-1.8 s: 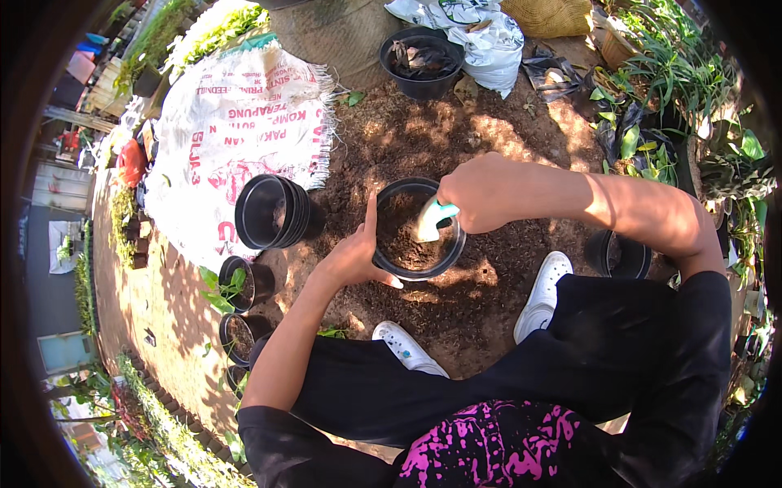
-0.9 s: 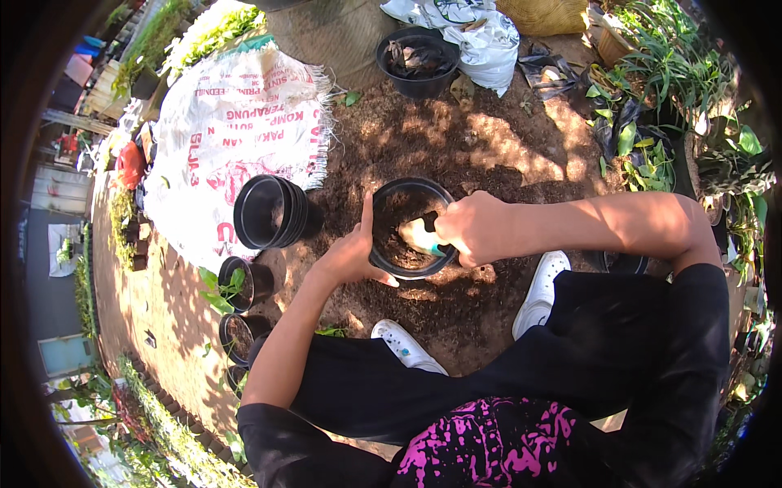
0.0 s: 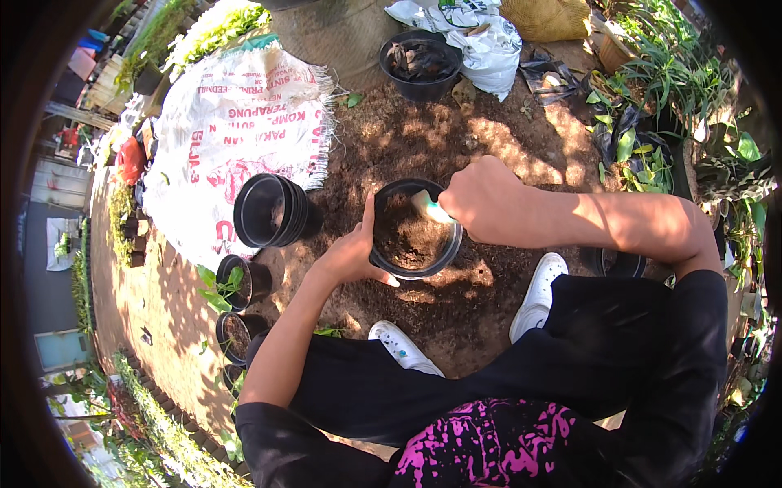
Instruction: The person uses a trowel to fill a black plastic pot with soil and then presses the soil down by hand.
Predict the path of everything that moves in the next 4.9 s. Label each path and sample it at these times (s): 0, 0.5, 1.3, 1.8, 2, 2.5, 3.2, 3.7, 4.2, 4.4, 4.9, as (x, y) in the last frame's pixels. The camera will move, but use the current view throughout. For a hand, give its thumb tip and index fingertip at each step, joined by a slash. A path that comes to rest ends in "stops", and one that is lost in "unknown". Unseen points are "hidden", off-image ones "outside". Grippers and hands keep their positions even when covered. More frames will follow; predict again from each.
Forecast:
teal hand trowel: (435, 211) (432, 218) (433, 234) (426, 208) (429, 203) (428, 221) (441, 219) (439, 220) (437, 215) (440, 213) (436, 204)
left hand: (385, 284)/(363, 194) (384, 284)/(366, 194) (392, 283)/(372, 196) (392, 281)/(372, 193) (390, 280)/(371, 192) (390, 279)/(373, 193) (394, 278)/(377, 189) (400, 280)/(388, 187) (389, 241)/(378, 203) (382, 227)/(364, 238) (368, 220)/(368, 228)
right hand: (472, 220)/(460, 208) (476, 240)/(462, 226) (460, 231)/(461, 227) (446, 203)/(449, 197) (445, 192)/(451, 187) (450, 206)/(452, 199) (460, 200)/(467, 202) (467, 193)/(466, 196) (457, 188)/(447, 185) (468, 190)/(455, 184) (459, 198)/(456, 190)

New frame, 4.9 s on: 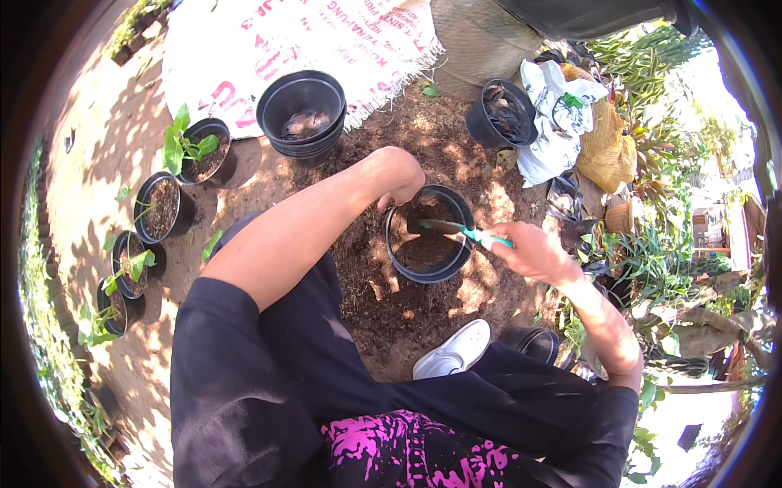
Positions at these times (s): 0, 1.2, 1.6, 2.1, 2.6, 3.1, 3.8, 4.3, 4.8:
teal hand trowel: (466, 232) (463, 240) (460, 247) (459, 244) (465, 239) (449, 249) (472, 244) (463, 251) (466, 242)
left hand: (392, 198)/(382, 203) (435, 191)/(416, 185) (432, 190)/(407, 191) (437, 190)/(418, 185) (431, 189)/(415, 184) (432, 190)/(416, 183) (438, 191)/(418, 185) (442, 192)/(426, 183) (435, 191)/(415, 182)
right hand: (490, 243)/(486, 233) (484, 265)/(477, 248) (490, 265)/(478, 251) (485, 260)/(479, 248) (494, 257)/(479, 241) (478, 270)/(475, 263) (498, 268)/(489, 255) (492, 269)/(481, 258) (494, 260)/(489, 253)

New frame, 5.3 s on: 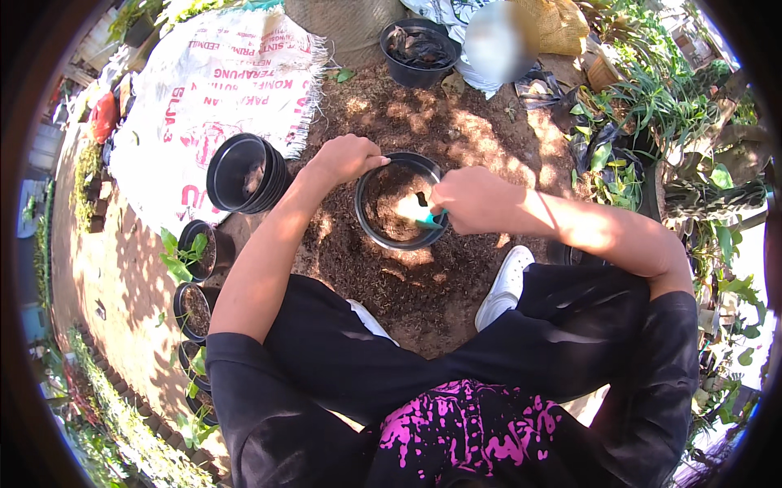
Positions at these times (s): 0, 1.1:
teal hand trowel: (424, 213) (419, 193)
right hand: (458, 215)/(446, 212) (448, 196)/(438, 188)

